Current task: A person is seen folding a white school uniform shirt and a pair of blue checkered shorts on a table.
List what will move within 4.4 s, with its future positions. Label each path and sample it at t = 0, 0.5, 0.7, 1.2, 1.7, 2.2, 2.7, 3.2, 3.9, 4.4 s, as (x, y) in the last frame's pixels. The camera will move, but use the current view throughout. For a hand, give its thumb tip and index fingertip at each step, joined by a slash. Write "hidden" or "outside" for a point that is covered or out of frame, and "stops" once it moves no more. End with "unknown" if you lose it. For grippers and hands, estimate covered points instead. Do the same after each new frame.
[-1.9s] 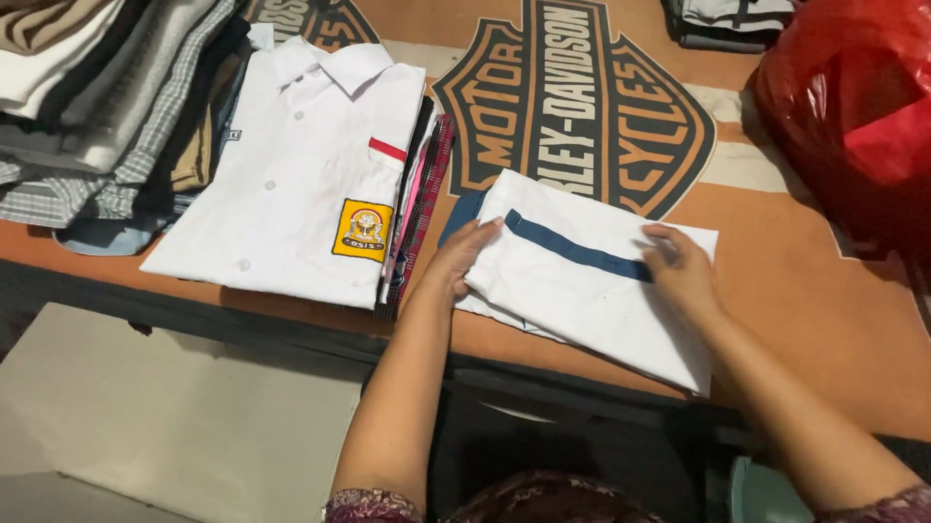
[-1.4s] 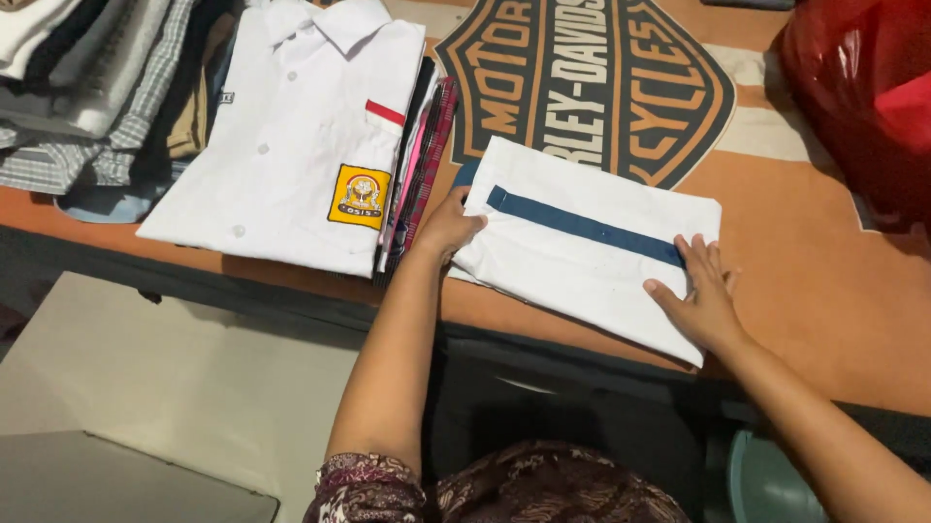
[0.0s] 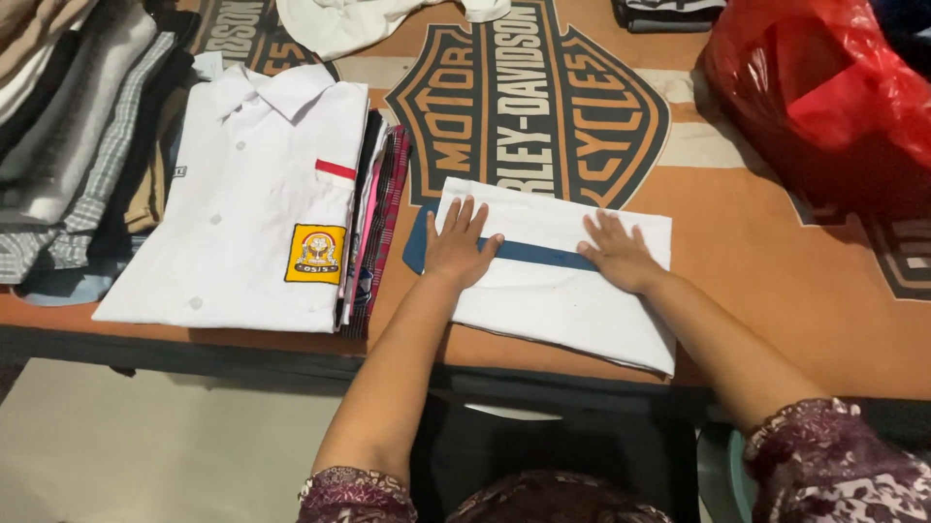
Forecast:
white uniform shirt with blue trim: (553, 272) (553, 272) (553, 272) (553, 272) (553, 272) (553, 272) (551, 271) (553, 266) (586, 186) (566, 262)
left hand: (503, 232)/(484, 209) (501, 232)/(485, 208) (501, 230)/(485, 209) (504, 284)/(494, 247) (527, 288)/(523, 259) (533, 285)/(507, 246) (534, 278)/(510, 245) (547, 285)/(523, 255) (471, 153)/(529, 160) (517, 237)/(518, 224)
right hand: (576, 241)/(585, 220) (550, 292)/(562, 249) (579, 320)/(598, 274) (584, 340)/(611, 274) (593, 318)/(610, 257) (654, 286)/(673, 289) (654, 254)/(640, 268) (647, 253)/(626, 255) (617, 304)/(555, 276) (581, 271)/(575, 253)

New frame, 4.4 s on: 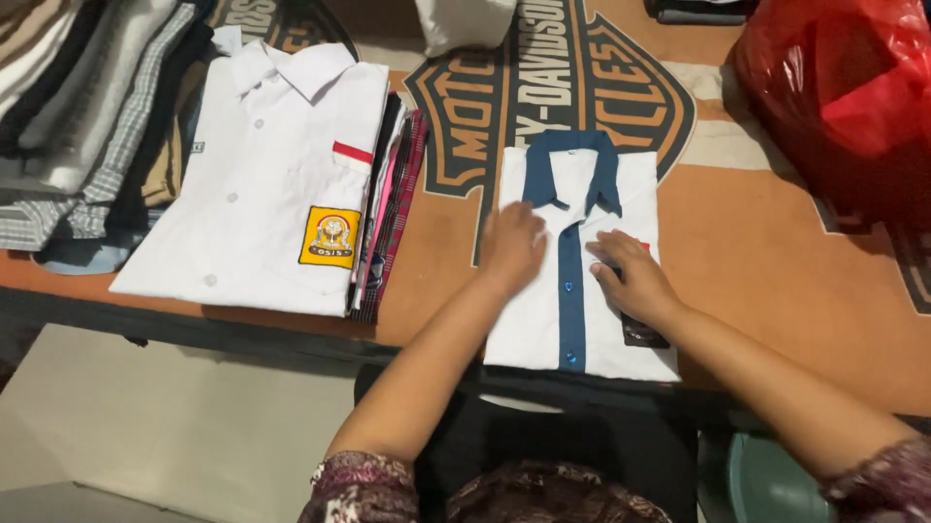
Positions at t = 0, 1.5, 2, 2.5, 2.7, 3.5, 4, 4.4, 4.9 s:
left hand: (530, 230)/(532, 217) (553, 222)/(560, 206) (553, 227)/(562, 197) (553, 232)/(567, 200) (552, 233)/(563, 207) (555, 196)/(556, 186) (559, 190)/(557, 183) (553, 192)/(553, 198) (557, 205)/(555, 197)
right hand: (593, 268)/(588, 250) (569, 228)/(573, 200) (570, 234)/(580, 201) (574, 231)/(573, 203) (573, 230)/(571, 203) (572, 232)/(565, 204) (573, 237)/(562, 202) (573, 236)/(562, 201) (608, 167)/(609, 166)

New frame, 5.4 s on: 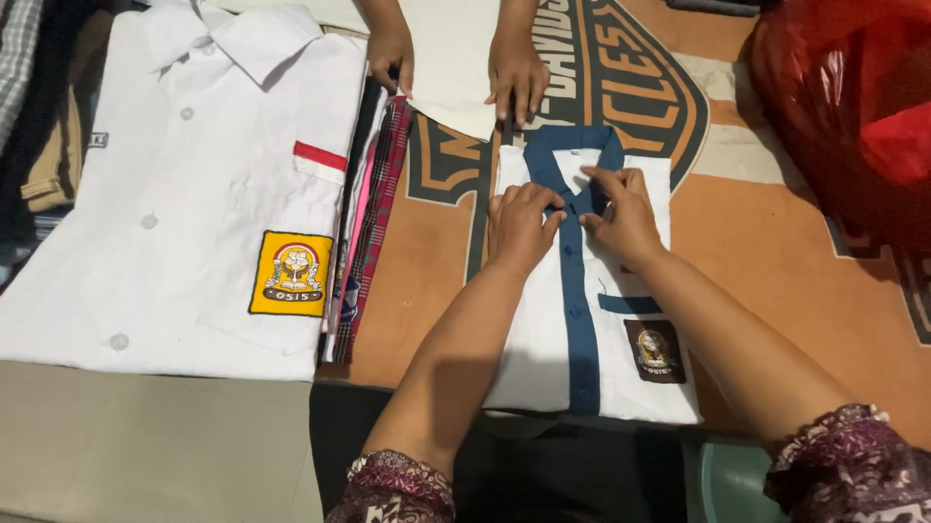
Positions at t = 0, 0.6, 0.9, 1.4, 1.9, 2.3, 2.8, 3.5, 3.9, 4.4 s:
left hand: (560, 215)/(559, 206) (553, 216)/(545, 205) (562, 211)/(547, 176) (566, 206)/(547, 168) (574, 205)/(550, 169) (597, 219)/(551, 169) (587, 222)/(550, 169) (609, 259)/(554, 202) (634, 306)/(557, 240) (515, 289)/(466, 274)
right hand: (585, 215)/(585, 175) (555, 176)/(562, 177) (591, 175)/(600, 165) (613, 194)/(634, 172) (604, 255)/(618, 220) (608, 313)/(612, 274) (616, 297)/(624, 257) (613, 226)/(638, 199) (588, 220)/(625, 194) (682, 252)/(695, 259)

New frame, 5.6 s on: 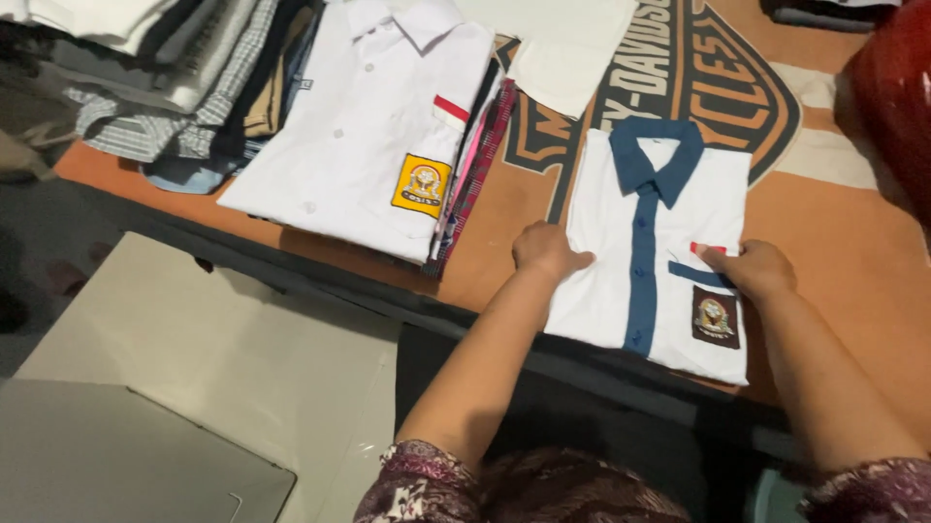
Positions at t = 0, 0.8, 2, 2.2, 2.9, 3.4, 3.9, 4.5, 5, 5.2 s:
white uniform shirt with blue trim: (652, 247) (657, 251) (551, 95) (456, 51) (374, 116) (379, 118) (386, 127) (375, 115) stops
left hand: (598, 257)/(556, 247) (622, 258)/(593, 242) (433, 117)/(451, 19) (329, 57)/outside (241, 113)/(243, 79) (413, 136)/(346, 48) (417, 160)/(348, 63) stops
right hand: (701, 250)/(726, 267) (715, 230)/(709, 238) (630, 73)/(630, 33) (540, 12)/outside (427, 95)/(437, 78) (445, 68)/(448, 86) (467, 43)/(484, 35) (383, 36)/(395, 0) (436, 57)/(457, 27) (513, 129)/(535, 99)

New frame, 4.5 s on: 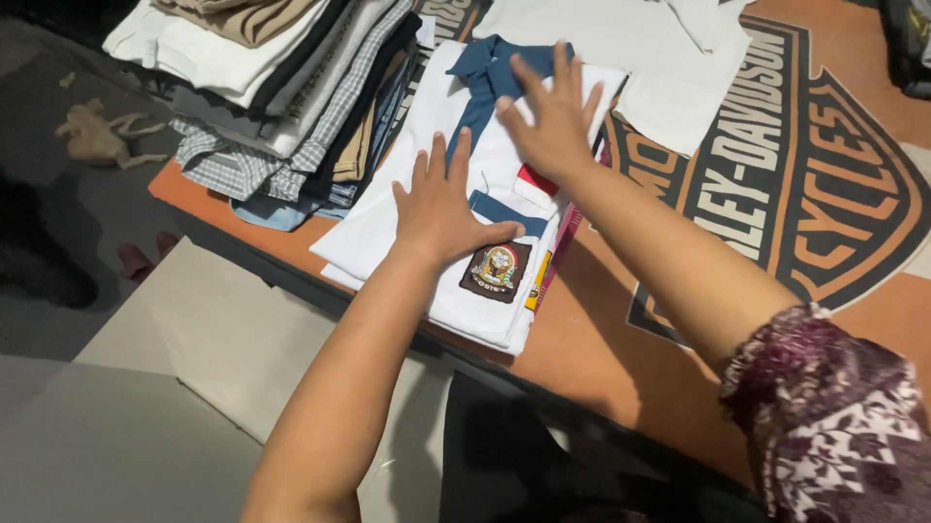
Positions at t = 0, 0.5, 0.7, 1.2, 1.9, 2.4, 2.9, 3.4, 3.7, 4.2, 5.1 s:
left hand: (520, 232)/(462, 131) (520, 229)/(462, 131) (522, 228)/(465, 129) (546, 215)/(536, 116) (904, 386)/(879, 331) (903, 384)/(880, 327) (900, 386)/(875, 330) (903, 383)/(878, 325) (904, 383)/(880, 325) (896, 386)/(874, 329) (855, 323)/(809, 316)
right hand: (504, 99)/(515, 58) (552, 121)/(572, 86) (614, 192)/(639, 160) (802, 327)/(833, 296) outside outside outside outside outside outside (847, 380)/(903, 340)

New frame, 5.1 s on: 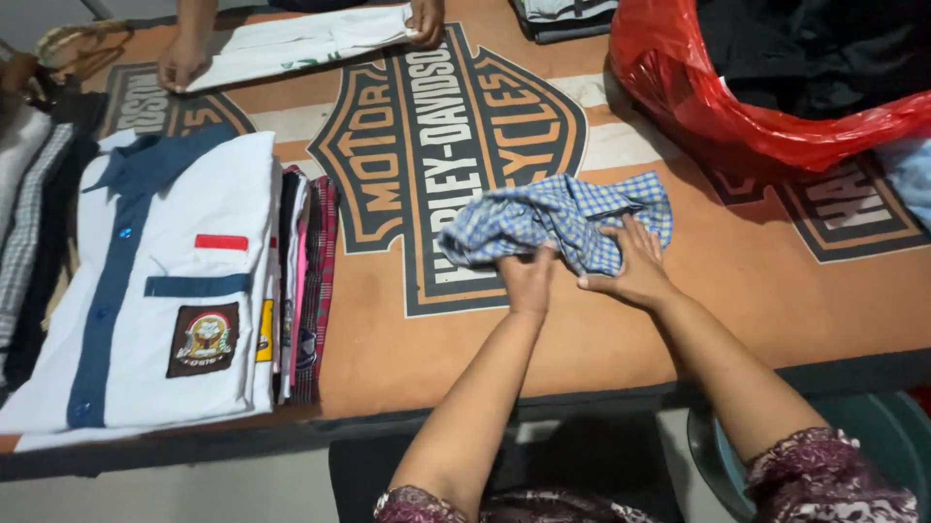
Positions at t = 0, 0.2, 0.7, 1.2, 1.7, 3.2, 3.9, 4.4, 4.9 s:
blue checkered shorts: (560, 222) (550, 229) (526, 264) (506, 264) (517, 267) (515, 264) (521, 255) (527, 256) (527, 259)
left hand: (548, 240)/(527, 249) (483, 243)/(454, 248) (409, 280)/(391, 261) (434, 278)/(417, 269) (420, 277)/(392, 253) (428, 287)/(425, 254) (450, 292)/(427, 254) (454, 300)/(436, 260) (427, 289)/(425, 257)
right hand: (577, 281)/(600, 231) (597, 274)/(601, 237) (660, 254)/(659, 244) (622, 264)/(629, 252) (646, 250)/(674, 232) (461, 315)/(463, 260) (479, 294)/(492, 254) (475, 298)/(483, 259) (483, 297)/(478, 262)

